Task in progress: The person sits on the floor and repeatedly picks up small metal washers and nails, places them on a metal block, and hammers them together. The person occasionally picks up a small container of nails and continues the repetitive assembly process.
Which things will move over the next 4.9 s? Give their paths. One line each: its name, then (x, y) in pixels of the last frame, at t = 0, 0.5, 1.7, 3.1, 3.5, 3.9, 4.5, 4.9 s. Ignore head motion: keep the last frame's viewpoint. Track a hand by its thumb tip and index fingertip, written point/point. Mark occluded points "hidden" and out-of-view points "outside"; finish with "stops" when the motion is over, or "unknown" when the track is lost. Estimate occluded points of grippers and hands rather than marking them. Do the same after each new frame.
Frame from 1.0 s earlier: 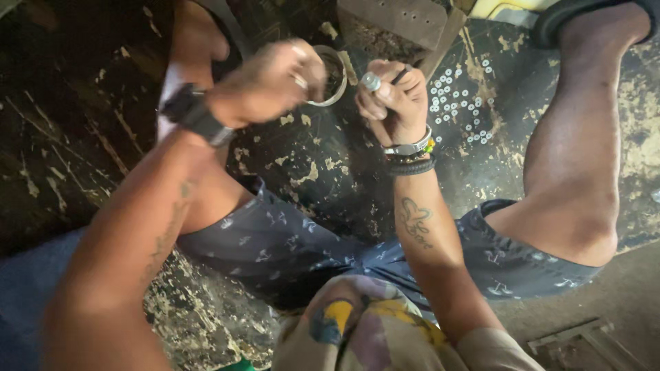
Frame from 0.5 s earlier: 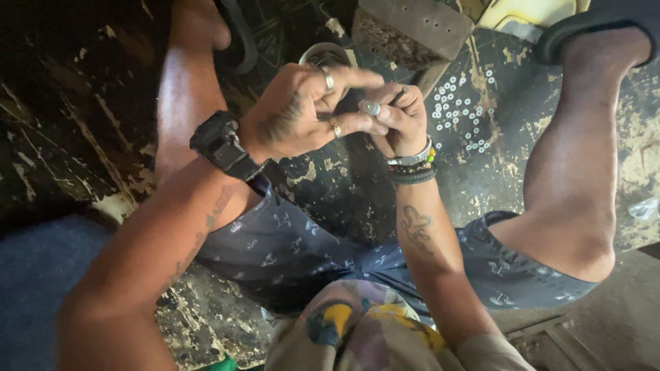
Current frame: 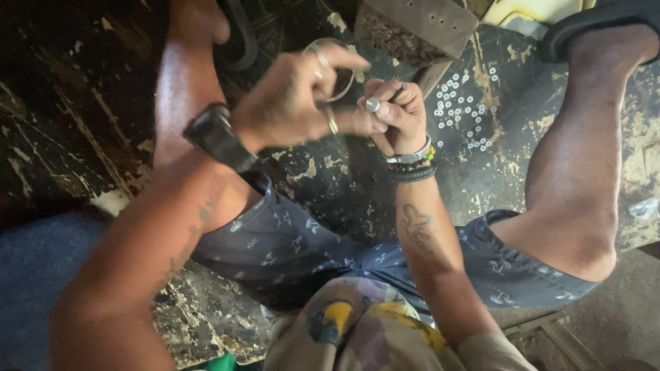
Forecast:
small stack of metal washers: (372, 104) (357, 89) (355, 97) (335, 92) (332, 87) (329, 93) (334, 89) (334, 96)
left hand: (356, 113)/(350, 76) (288, 60)/(301, 58) (345, 83)/(358, 59) (323, 73)/(338, 27) (318, 75)/(340, 31) (329, 71)/(340, 31) (318, 71)/(331, 22) (322, 75)/(340, 25)
right hand: (380, 106)/(375, 105) (368, 93)/(364, 94) (365, 100)/(361, 104) (346, 95)/(343, 97) (343, 93)/(340, 97) (342, 98)/(337, 97) (346, 95)/(344, 99) (347, 100)/(340, 101)

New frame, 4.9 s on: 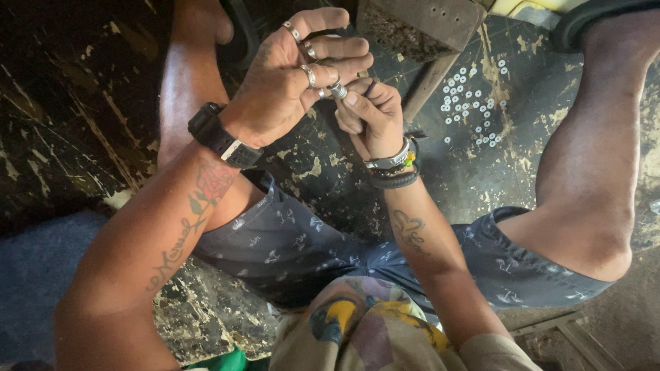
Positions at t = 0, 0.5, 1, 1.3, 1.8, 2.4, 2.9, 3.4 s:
small stack of metal washers: (339, 92) (342, 91) (342, 85) (343, 87) (346, 90) (355, 85) (359, 80) hidden
left hand: (326, 70)/(344, 20) (325, 73)/(336, 15) (319, 65)/outside (326, 70)/outside (335, 74)/(342, 10) (352, 72)/(345, 16) (264, 14)/outside (226, 8)/(226, 7)
right hand: (353, 96)/(346, 97) (356, 94)/(350, 99) (356, 89)/(351, 94) (357, 90)/(351, 93) (359, 92)/(351, 96) (366, 89)/(361, 97) (371, 91)/(361, 86) (412, 56)/(411, 54)

